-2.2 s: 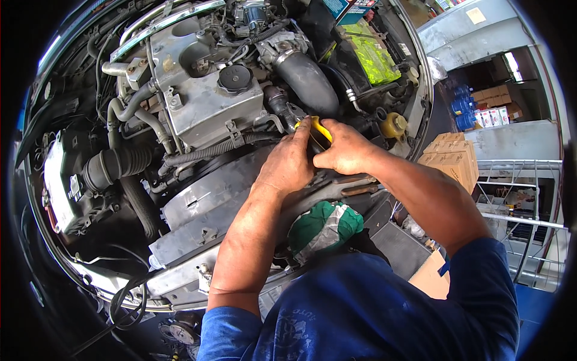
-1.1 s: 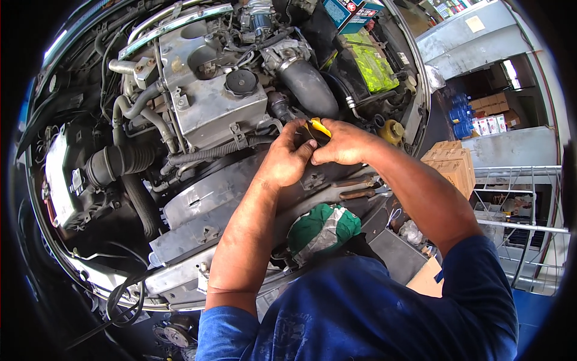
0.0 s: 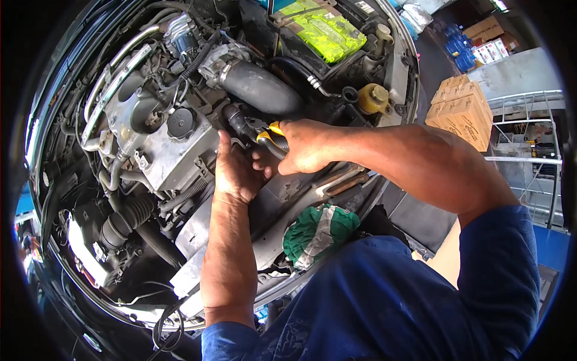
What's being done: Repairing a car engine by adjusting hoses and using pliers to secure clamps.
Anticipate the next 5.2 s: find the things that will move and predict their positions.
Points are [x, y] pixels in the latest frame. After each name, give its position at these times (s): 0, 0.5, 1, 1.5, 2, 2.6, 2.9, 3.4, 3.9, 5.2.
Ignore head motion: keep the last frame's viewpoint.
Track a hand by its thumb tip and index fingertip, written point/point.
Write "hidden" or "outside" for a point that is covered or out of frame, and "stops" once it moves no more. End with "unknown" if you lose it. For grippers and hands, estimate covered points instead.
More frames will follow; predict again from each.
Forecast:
left hand: [219, 129]/[256, 134] [215, 127]/[253, 131] [215, 125]/[253, 130] [213, 125]/[256, 130] [214, 125]/[253, 130] [218, 124]/[252, 132] [219, 125]/[253, 133] [217, 123]/[253, 132] [223, 120]/[252, 129] [263, 132]/[261, 130]
right hand: [283, 171]/[288, 150] [283, 169]/[287, 140] [288, 161]/[284, 135] [284, 160]/[283, 132] [282, 169]/[282, 137] [283, 155]/[291, 138] [289, 158]/[292, 143] [281, 168]/[288, 141] [278, 163]/[287, 141] [279, 175]/[296, 132]

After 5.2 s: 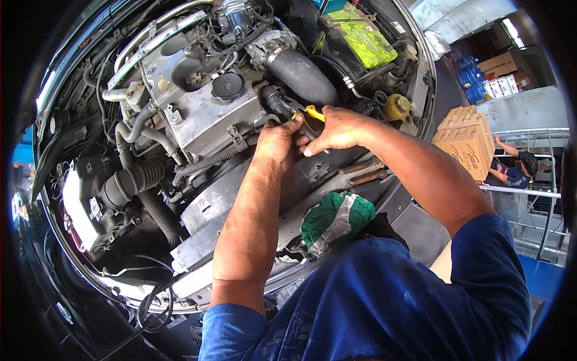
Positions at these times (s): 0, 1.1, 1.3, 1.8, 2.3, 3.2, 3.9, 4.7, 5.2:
yellow-handled pliers: [307, 116] [307, 117] [305, 117] [307, 117] [300, 117] [298, 117] [303, 113] [329, 220] [330, 224]
left hand: [300, 115]/[296, 115] [288, 112]/[302, 112] [286, 114]/[301, 112] [286, 110]/[303, 106] [284, 111]/[301, 108] [285, 109]/[303, 106] [284, 125]/[288, 126] [319, 226]/[317, 199] [348, 168]/[349, 151]
right hand: [310, 157]/[327, 124] [321, 152]/[325, 132] [320, 152]/[325, 124] [319, 150]/[326, 117] [313, 147]/[321, 120] [302, 153]/[313, 138] [298, 151]/[306, 127] [380, 214]/[367, 188] [380, 208]/[365, 183]

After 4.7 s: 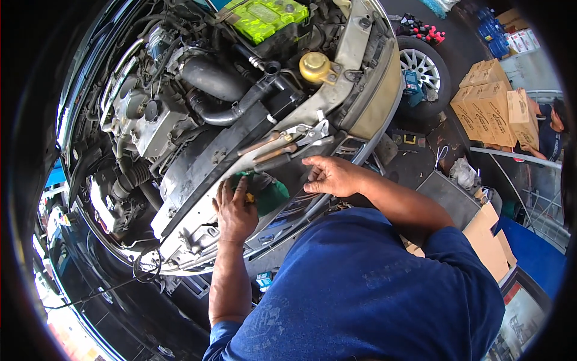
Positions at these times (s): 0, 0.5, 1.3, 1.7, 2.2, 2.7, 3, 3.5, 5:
large groove-joint pliers with brown handles: [287, 144] [289, 143] [291, 196] [259, 201] [247, 140] [231, 103] [226, 97] [226, 97] [231, 93]
left hand: [247, 202]/[240, 177] [265, 145]/[267, 128] [236, 206]/[235, 187] [224, 212]/[238, 204] [249, 171]/[266, 163] [222, 111]/[243, 107] [217, 101]/[232, 97] [218, 100]/[227, 99] [221, 98]/[224, 93]
right hand: [306, 191]/[304, 162] [309, 184]/[303, 156] [271, 173]/[287, 168] [229, 184]/[233, 168] [265, 187]/[264, 167] [256, 114]/[252, 98] [251, 102]/[238, 89] [247, 105]/[237, 93] [253, 95]/[251, 79]

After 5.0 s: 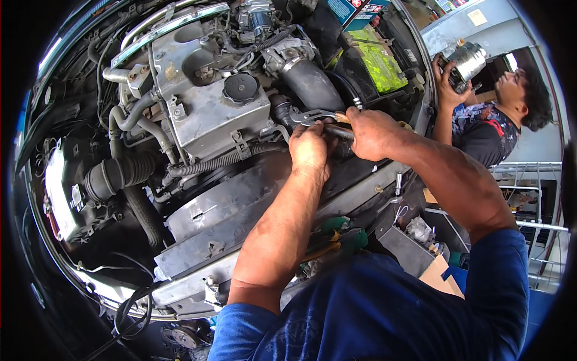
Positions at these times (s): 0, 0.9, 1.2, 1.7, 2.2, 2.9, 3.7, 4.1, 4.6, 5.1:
yellow-handled pliers: [326, 244] [326, 244] [326, 244] [326, 244] [326, 244] [326, 244] [326, 244] [326, 244] [325, 240] [304, 231]
large groove-joint pliers with brown handles: [325, 122] [328, 118] [323, 121] [325, 121] [324, 118] [321, 125] [324, 126] [326, 124] [347, 202] [363, 203]
left hand: [318, 122]/[321, 119] [321, 120]/[324, 115] [318, 120]/[320, 114] [315, 120]/[321, 114] [313, 120]/[314, 113] [313, 124]/[316, 121] [326, 140]/[277, 125] [319, 160]/[292, 143] [313, 252]/[315, 231] [292, 254]/[295, 234]
right hand: [359, 138]/[357, 120] [358, 135]/[356, 117] [355, 137]/[353, 120] [354, 136]/[351, 120] [350, 137]/[349, 115] [345, 163]/[350, 126] [353, 149]/[352, 129] [342, 157]/[356, 116] [371, 203]/[365, 181] [358, 233]/[353, 214]

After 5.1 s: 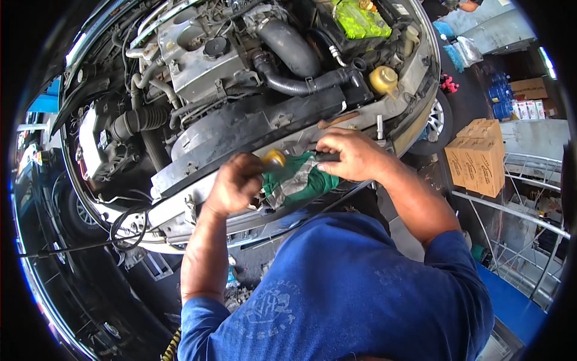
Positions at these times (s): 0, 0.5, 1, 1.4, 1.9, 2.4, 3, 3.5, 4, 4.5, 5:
yellow-handled pliers: [270, 161] [242, 158] [264, 112] [254, 66] [253, 43] [257, 43] [265, 42] [261, 44] [257, 46] [253, 48] [242, 52]
green and white rag: [300, 179] [308, 155] [259, 90] [297, 33] [290, 10] [272, 15] [276, 10] [260, 9] [235, 14] [246, 11] [238, 15]
left hand: [257, 180]/[261, 162] [238, 170]/[244, 165] [268, 136]/[264, 104] [244, 62]/[237, 56] [243, 45]/[243, 41] [258, 48]/[254, 38] [264, 43]/[260, 30] [257, 44]/[256, 35] [253, 51]/[248, 48] [296, 87]/[270, 84] [260, 57]/[243, 49]
right hand: [325, 169]/[320, 148] [322, 164]/[323, 151] [279, 128]/[277, 112] [288, 59]/[297, 42] [281, 27]/[283, 10] [272, 31]/[277, 14] [265, 16]/[285, 7] [240, 24]/[271, 5] [234, 29]/[249, 14] [239, 23]/[252, 11] [233, 27]/[246, 14]

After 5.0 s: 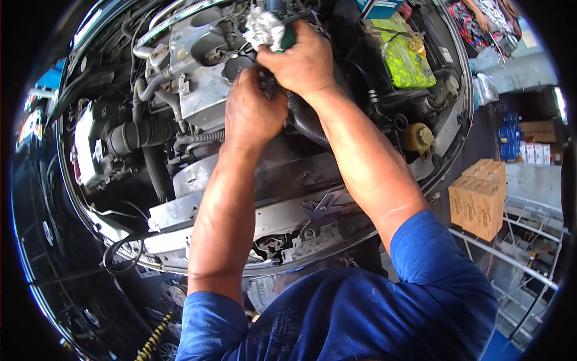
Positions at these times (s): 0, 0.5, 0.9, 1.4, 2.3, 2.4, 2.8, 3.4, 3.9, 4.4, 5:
yellow-handled pliers: [268, 83] [272, 67] [261, 70] [291, 72] [285, 70] [285, 71] [282, 78] [289, 73] stops
green and white rag: [269, 30] [284, 28] [283, 30] [311, 26] [302, 23] [300, 25] [277, 42] [287, 35] [289, 38] [296, 29] [296, 34]
left hand: [288, 92]/[268, 75] [293, 73]/[253, 51] [269, 66]/[245, 58] [284, 57]/[271, 57] [281, 53]/[275, 43] [282, 55]/[276, 43] [282, 63]/[265, 4] [286, 50]/[265, 51] [264, 54]/[268, 47] [289, 46]/[300, 34] [285, 53]/[301, 36]
right hand: [261, 46]/[278, 31] [277, 35]/[279, 28] [284, 35]/[276, 27] [313, 18]/[316, 16] [305, 42]/[306, 23] [302, 45]/[302, 25] [288, 60]/[282, 34] [293, 52]/[305, 23] [272, 73]/[327, 25] [295, 59]/[304, 31] [300, 60]/[309, 33]

